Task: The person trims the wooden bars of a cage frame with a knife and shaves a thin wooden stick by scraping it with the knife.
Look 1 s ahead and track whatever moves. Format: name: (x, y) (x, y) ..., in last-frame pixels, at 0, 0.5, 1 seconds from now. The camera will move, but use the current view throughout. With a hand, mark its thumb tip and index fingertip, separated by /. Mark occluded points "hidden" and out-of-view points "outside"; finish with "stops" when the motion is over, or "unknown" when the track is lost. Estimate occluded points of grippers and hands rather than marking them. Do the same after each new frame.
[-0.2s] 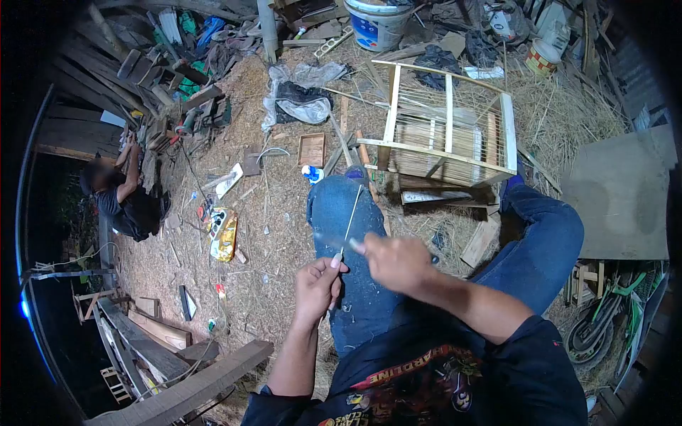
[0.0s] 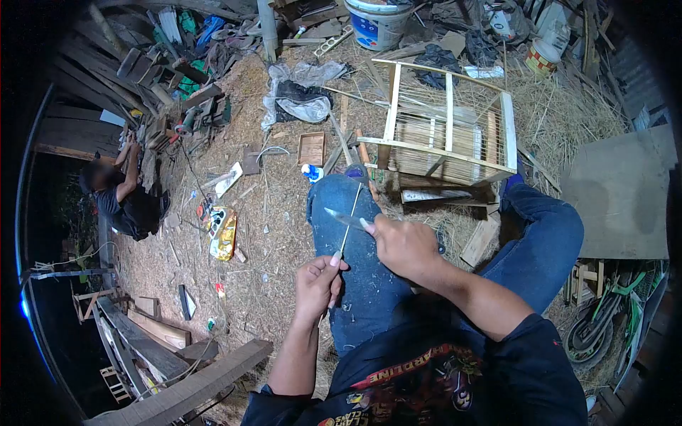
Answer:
thin wooden stick: (343, 245) (340, 253) (363, 247)
left hand: (336, 258)/(344, 268) (331, 255)/(342, 265) (354, 247)/(367, 260)
right hand: (373, 235)/(381, 238) (367, 240)/(376, 241) (358, 238)/(357, 236)

